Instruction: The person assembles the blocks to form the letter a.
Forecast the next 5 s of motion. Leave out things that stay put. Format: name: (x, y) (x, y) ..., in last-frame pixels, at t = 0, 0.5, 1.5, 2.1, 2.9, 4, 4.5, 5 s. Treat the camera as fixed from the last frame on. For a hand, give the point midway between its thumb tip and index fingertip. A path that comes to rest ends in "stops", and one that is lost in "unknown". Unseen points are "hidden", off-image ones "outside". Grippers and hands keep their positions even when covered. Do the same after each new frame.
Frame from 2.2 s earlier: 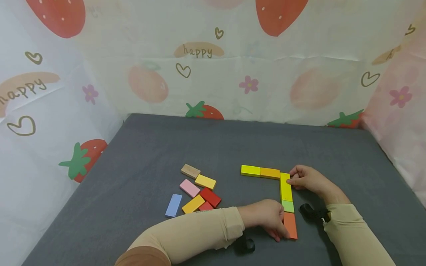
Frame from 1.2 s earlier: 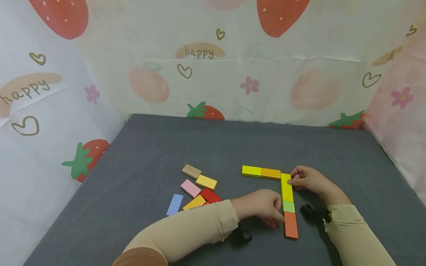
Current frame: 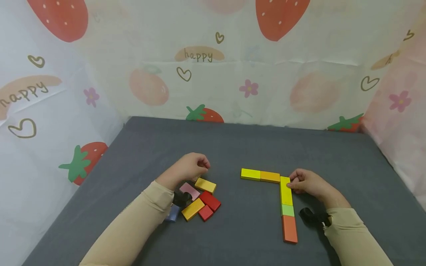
plain wooden block: (191, 174) (191, 174) (191, 175) (190, 173) (207, 162) (263, 197) (268, 199) (270, 201)
left hand: (207, 168) (190, 164) (190, 172) (191, 173) (205, 164) (254, 192) (260, 194) (263, 197)

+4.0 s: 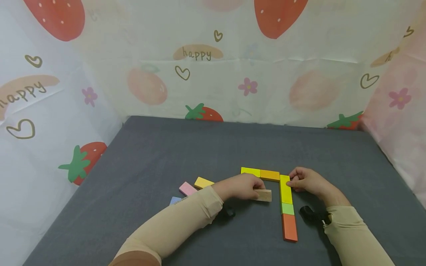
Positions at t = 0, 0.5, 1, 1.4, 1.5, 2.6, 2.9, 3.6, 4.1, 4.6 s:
plain wooden block: (263, 195) (267, 198) (270, 200) stops
left hand: (254, 191) (260, 192) (262, 196) (264, 196) (264, 196) (227, 173) (214, 174) (207, 178) (205, 182) (205, 183)

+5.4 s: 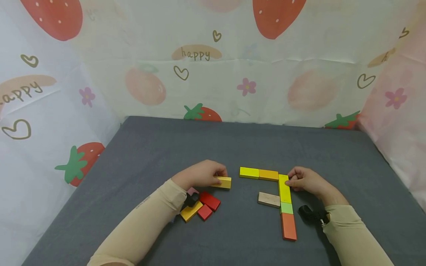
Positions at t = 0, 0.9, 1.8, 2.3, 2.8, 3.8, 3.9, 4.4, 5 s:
pale yellow block: (222, 183) (246, 191) (251, 195) (252, 196) (254, 198) (257, 198) (257, 198) (249, 198) (249, 198)
left hand: (220, 179) (242, 186) (246, 191) (250, 193) (252, 196) (252, 196) (252, 197) (242, 184) (217, 176)

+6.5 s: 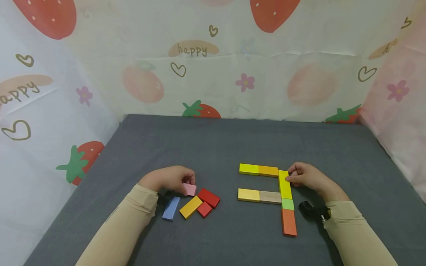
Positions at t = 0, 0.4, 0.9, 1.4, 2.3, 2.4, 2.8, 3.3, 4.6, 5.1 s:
pink block: (189, 189) (189, 185) (205, 180) (221, 190) (226, 202) (226, 202) (230, 201) stops
left hand: (190, 186) (192, 181) (209, 175) (224, 182) (225, 192) (226, 192) (228, 191) (228, 192) (210, 191) (205, 194)

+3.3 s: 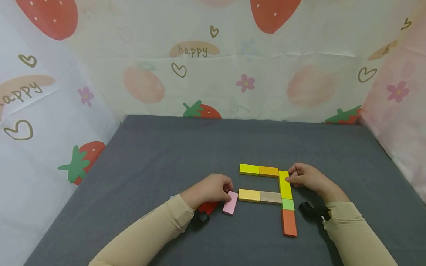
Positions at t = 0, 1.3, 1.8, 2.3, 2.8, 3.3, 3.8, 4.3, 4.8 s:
long red block: hidden (212, 199) (212, 199) (212, 198) (216, 194) (221, 208) (225, 214) (230, 219) (238, 225)
left hand: (228, 192) (210, 190) (205, 194) (204, 192) (214, 191) (216, 199) (220, 204) (225, 210) (224, 221)

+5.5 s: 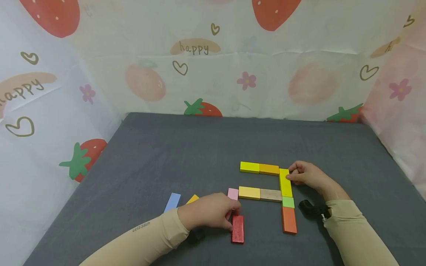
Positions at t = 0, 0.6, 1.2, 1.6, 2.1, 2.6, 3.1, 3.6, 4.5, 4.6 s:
left hand: (231, 218) (234, 221) (233, 219) (231, 217) (229, 211) (228, 209) (220, 195) (198, 184) (180, 198) (181, 198)

